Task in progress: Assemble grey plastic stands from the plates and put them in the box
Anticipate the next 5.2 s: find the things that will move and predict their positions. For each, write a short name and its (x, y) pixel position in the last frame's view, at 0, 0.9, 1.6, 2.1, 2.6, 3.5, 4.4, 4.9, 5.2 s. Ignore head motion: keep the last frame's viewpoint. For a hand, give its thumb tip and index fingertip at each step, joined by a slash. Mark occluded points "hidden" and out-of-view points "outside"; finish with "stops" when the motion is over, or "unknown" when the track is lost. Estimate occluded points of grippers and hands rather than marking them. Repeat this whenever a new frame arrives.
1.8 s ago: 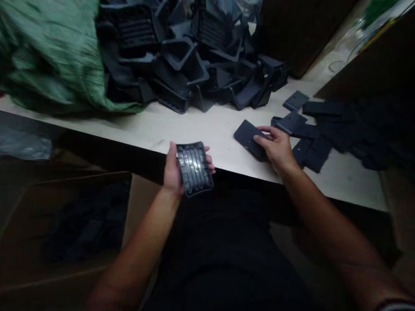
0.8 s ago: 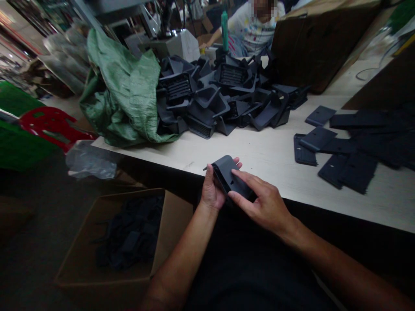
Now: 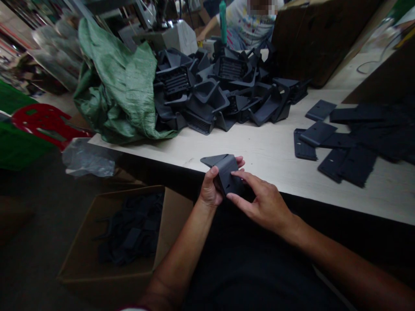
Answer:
grey ribbed U-shaped plastic bracket: (217, 166) (226, 181) (219, 189) (226, 186) (229, 176) (231, 165) (232, 180) (234, 185) (235, 188)
grey plastic plate with keyhole: (231, 179) (235, 193) (231, 198) (236, 195) (248, 191) (234, 162) (237, 193) (238, 197) (240, 200)
left hand: (216, 165)/(233, 158) (223, 158)/(225, 165) (219, 162)/(221, 170) (220, 159)/(223, 172) unknown
right hand: (231, 196)/(232, 174) (233, 191)/(233, 184) (225, 198)/(225, 196) (229, 205)/(235, 189) (256, 181)/(254, 191) (259, 146)/(258, 155) (236, 200)/(233, 199) (238, 203)/(237, 201) (241, 204)/(237, 203)

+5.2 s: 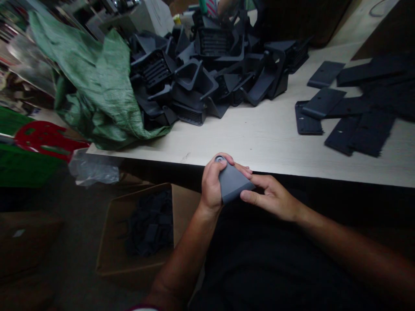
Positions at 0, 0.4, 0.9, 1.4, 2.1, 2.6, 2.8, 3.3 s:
grey ribbed U-shaped plastic bracket: (231, 180) (229, 182) (225, 177) (231, 177) (247, 203) (242, 189) (247, 180) (231, 225)
grey plastic plate with keyhole: (238, 192) (235, 194) (232, 191) (245, 186) (249, 200) (244, 185) (239, 203) (242, 242)
right hand: (239, 196)/(235, 195) (238, 196)/(234, 195) (241, 188)/(236, 191) (252, 174)/(257, 191) (252, 168)/(248, 174) unknown

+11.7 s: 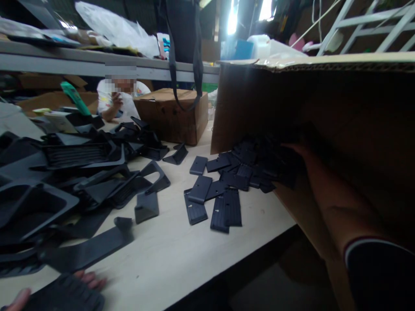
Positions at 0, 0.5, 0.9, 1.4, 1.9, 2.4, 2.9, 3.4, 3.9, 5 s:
grey plastic plate with keyhole: hidden hidden (234, 157) (209, 175) (212, 160) (170, 247) (160, 236) (122, 276) outside outside

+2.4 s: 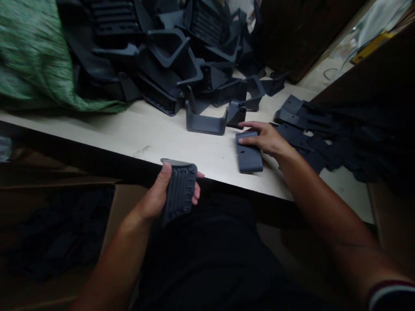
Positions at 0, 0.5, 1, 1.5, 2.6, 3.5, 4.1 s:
grey ribbed U-shaped plastic bracket: (180, 190) (170, 169) (176, 163) (173, 155) (178, 156) (178, 174) (182, 180)
grey plastic plate with keyhole: (249, 152) (244, 140) (229, 142) (188, 159) (192, 173) (186, 190) (184, 183)
left hand: (170, 159)/(202, 177) (133, 138)/(180, 143) (141, 135)/(183, 136) (156, 135)/(190, 137) (160, 132)/(193, 128) (191, 167)/(175, 181) (170, 151)/(164, 172)
right hand: (238, 142)/(238, 125) (239, 153)/(244, 139) (227, 160)/(230, 139) (189, 187)/(186, 158) (188, 161)/(185, 162) (168, 194)/(180, 185) (186, 158)/(196, 176)

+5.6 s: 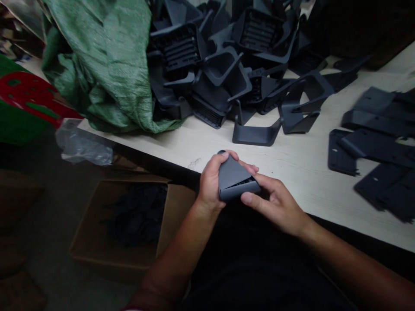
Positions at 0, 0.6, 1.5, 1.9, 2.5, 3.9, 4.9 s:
grey ribbed U-shaped plastic bracket: (233, 174) (228, 175) (225, 179) (221, 178) (237, 196) (228, 178) (227, 142)
grey plastic plate with keyhole: (241, 190) (237, 188) (234, 193) (232, 191) (241, 197) (229, 177) (221, 160)
left hand: (229, 151)/(236, 159) (221, 153)/(228, 158) (215, 157)/(224, 162) (207, 156)/(219, 160) (213, 164)/(222, 173) (208, 159)/(207, 174) (204, 146)/(220, 149)
right hand: (239, 196)/(234, 185) (231, 203)/(230, 177) (233, 208)/(225, 182) (237, 194)/(229, 181) (243, 177)/(242, 183) (235, 161)/(232, 165) (231, 151)/(222, 154)

